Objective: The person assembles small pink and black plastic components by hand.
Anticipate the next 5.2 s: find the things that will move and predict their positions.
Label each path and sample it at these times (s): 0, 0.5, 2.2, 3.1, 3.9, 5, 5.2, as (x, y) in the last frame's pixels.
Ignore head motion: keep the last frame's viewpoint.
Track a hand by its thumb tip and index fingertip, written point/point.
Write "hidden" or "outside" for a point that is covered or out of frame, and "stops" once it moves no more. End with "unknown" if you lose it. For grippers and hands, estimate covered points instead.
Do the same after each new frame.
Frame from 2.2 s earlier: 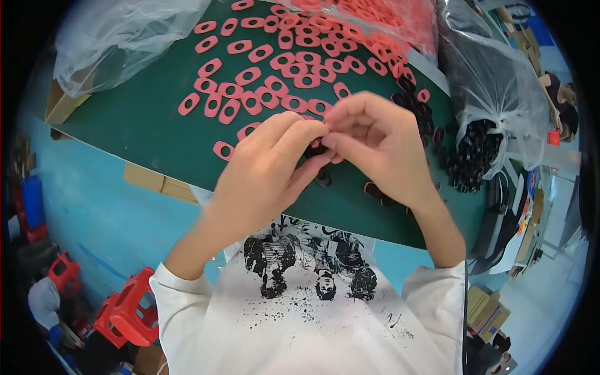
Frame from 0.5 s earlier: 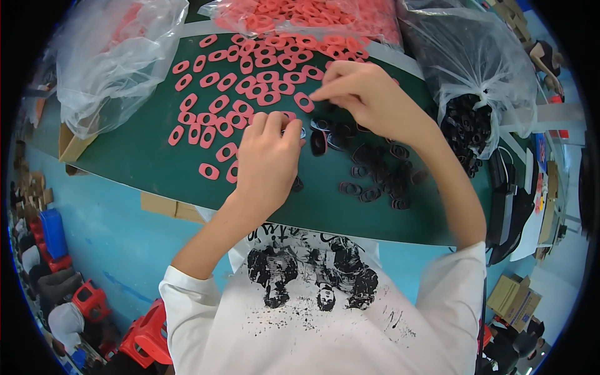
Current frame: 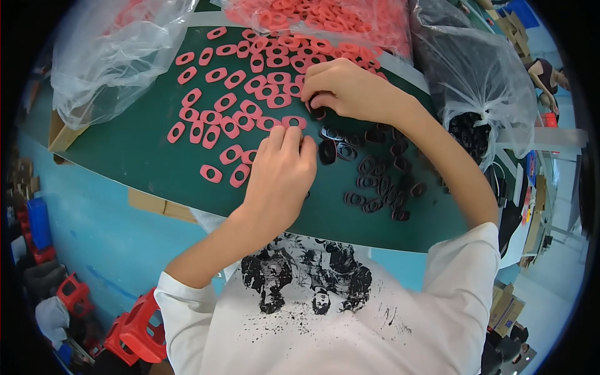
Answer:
pink oval plastic frame: (315, 112) (314, 113) (428, 161) hidden hidden hidden hidden
black oval plastic insert: hidden hidden (305, 109) hidden (292, 123) (289, 119) (291, 124)
left hand: (286, 172)/(300, 150) (308, 169)/(314, 155) (297, 117)/(303, 105) (255, 142)/(263, 122) (297, 135)/(276, 118) (286, 130)/(292, 113) (284, 132)/(290, 116)
right hand: (319, 104)/(309, 101) (314, 107)/(308, 101) (421, 167)/(427, 154) (317, 112)/(305, 109) (418, 109)/(409, 85) (401, 127)/(398, 105) (393, 104)/(389, 83)

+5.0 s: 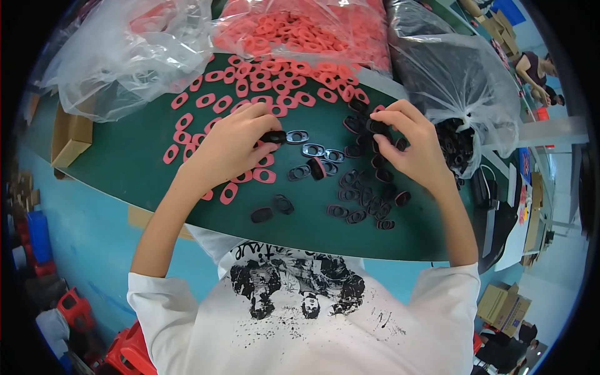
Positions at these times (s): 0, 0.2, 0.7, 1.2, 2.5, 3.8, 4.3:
black oval plastic insert: (273, 137) (275, 140) (276, 141) (266, 136) (276, 138) (291, 154) (291, 154)
black oval plastic insert: hidden hidden (297, 137) (297, 137) (297, 137) (277, 135) hidden
left hand: (271, 147)/(276, 130) (269, 149)/(274, 134) (269, 154)/(276, 138) (267, 153)/(270, 133) (272, 156)/(269, 136) (275, 150)/(277, 142) (265, 145)/(273, 131)
right hand: (380, 137)/(375, 116) (372, 116)/(367, 96) (345, 128)/(328, 109) (332, 143)/(322, 127) (340, 117)/(333, 100) (329, 102)/(329, 97) (330, 126)/(319, 110)

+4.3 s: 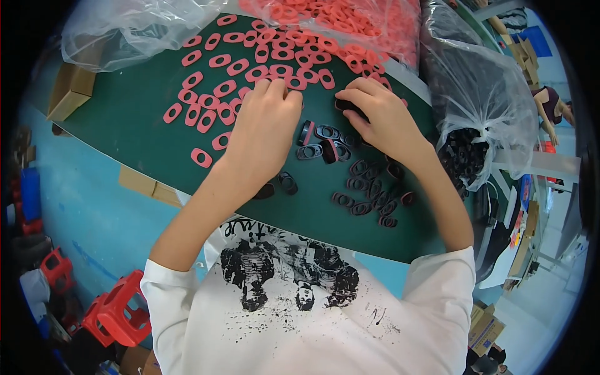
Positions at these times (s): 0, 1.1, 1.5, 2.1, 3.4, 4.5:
pink and black oval component: (263, 191) (263, 191) (217, 74) outside hidden hidden
left hand: (276, 120)/(288, 106) (237, 206)/(234, 192) (260, 196)/(268, 181) outside (298, 191)/(314, 143) (173, 6)/(167, 6)
right hand: (348, 111)/(340, 92) (396, 202)/(403, 189) (392, 194)/(396, 190) (346, 199)/(358, 187) (338, 199)/(349, 163) (355, 195)/(356, 182)

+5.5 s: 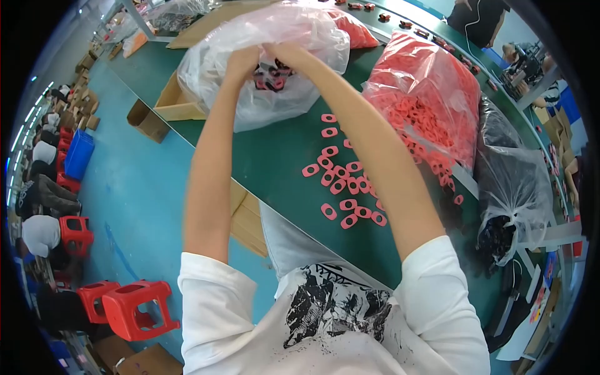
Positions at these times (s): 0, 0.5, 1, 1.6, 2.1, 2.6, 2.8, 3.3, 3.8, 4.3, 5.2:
handful of pink and black components: (448, 207) (448, 207) (449, 216) (443, 221) (430, 235) (365, 153) (331, 119) (259, 58) hidden hidden hidden
handful of pink and black components: hidden hidden hidden hidden hidden hidden hidden hidden (450, 221) (434, 231) (396, 251)
left hand: (249, 53)/(249, 59) (403, 254)/(434, 218) (430, 245)/(456, 221) (427, 233)/(451, 218) (419, 239)/(429, 228) (418, 245)/(422, 238) (417, 244)/(420, 238) (253, 52)/(253, 55) (405, 238)/(422, 214) (436, 231)/(445, 218) (391, 236)/(401, 234)
right hand: (256, 48)/(266, 65) (459, 249)/(471, 223) (424, 267)/(441, 245) (421, 269)/(440, 245) (428, 248)/(441, 233) (423, 255)/(435, 249) (423, 254)/(433, 249) (324, 82)/(322, 82) (483, 207)/(481, 197) (453, 231)/(457, 211) (441, 194)/(443, 186)

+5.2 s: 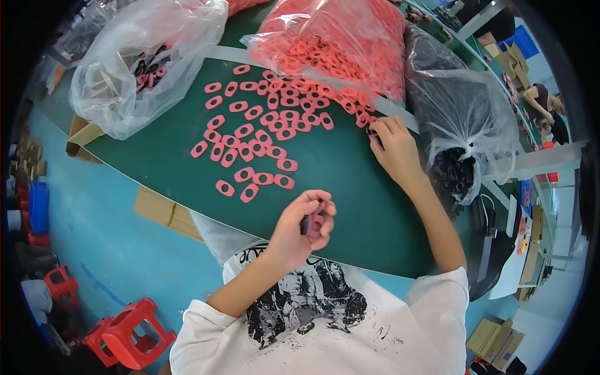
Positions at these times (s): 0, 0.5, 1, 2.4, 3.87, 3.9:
handful of pink and black components: (313, 222) (269, 207) (148, 64) hidden hidden hidden
left hand: (313, 201)/(325, 197) (269, 179)/(290, 177) (140, 45)/(147, 41) (446, 146)/(445, 140) (389, 204)/(383, 197) (388, 205)/(384, 197)
right hand: (374, 138)/(374, 129) (389, 123)/(376, 120) (165, 18)/(168, 16) (453, 147)/(454, 148) (447, 149)/(451, 150) (450, 151)/(454, 153)

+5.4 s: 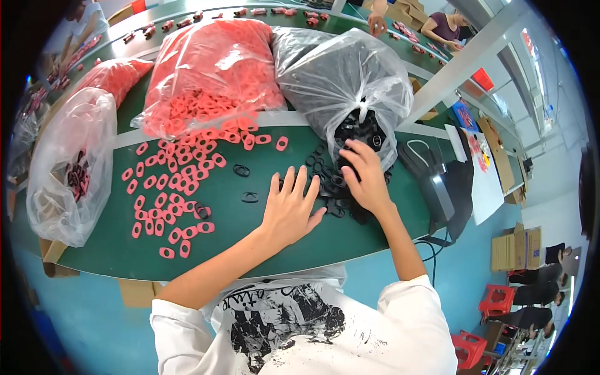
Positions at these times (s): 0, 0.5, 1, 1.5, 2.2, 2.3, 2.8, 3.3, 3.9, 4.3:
black oval plastic insert: (202, 212) (202, 212) (204, 212) (206, 213) (188, 221) (184, 222) (192, 207) (208, 210) hidden hidden
black oval plastic insert: (241, 171) (241, 171) (241, 171) (241, 171) (241, 171) (241, 171) (241, 171) (224, 200) (229, 230) hidden
left hand: (316, 210)/(311, 179) (304, 214)/(297, 175) (277, 216)/(270, 181) (210, 220)/(195, 206) (183, 226)/(186, 210) (185, 222)/(189, 209) (188, 212)/(184, 210) (201, 208)/(200, 204) (209, 229)/(204, 221) (209, 219)/(207, 210)
right hand: (346, 168)/(344, 149) (332, 211)/(344, 177) (285, 222)/(279, 188) (266, 224)/(254, 212) (260, 257)/(245, 252) (261, 260)/(245, 255) (261, 175)/(252, 160) (244, 206)/(230, 196) (243, 244)/(230, 232) (242, 233)/(230, 229)

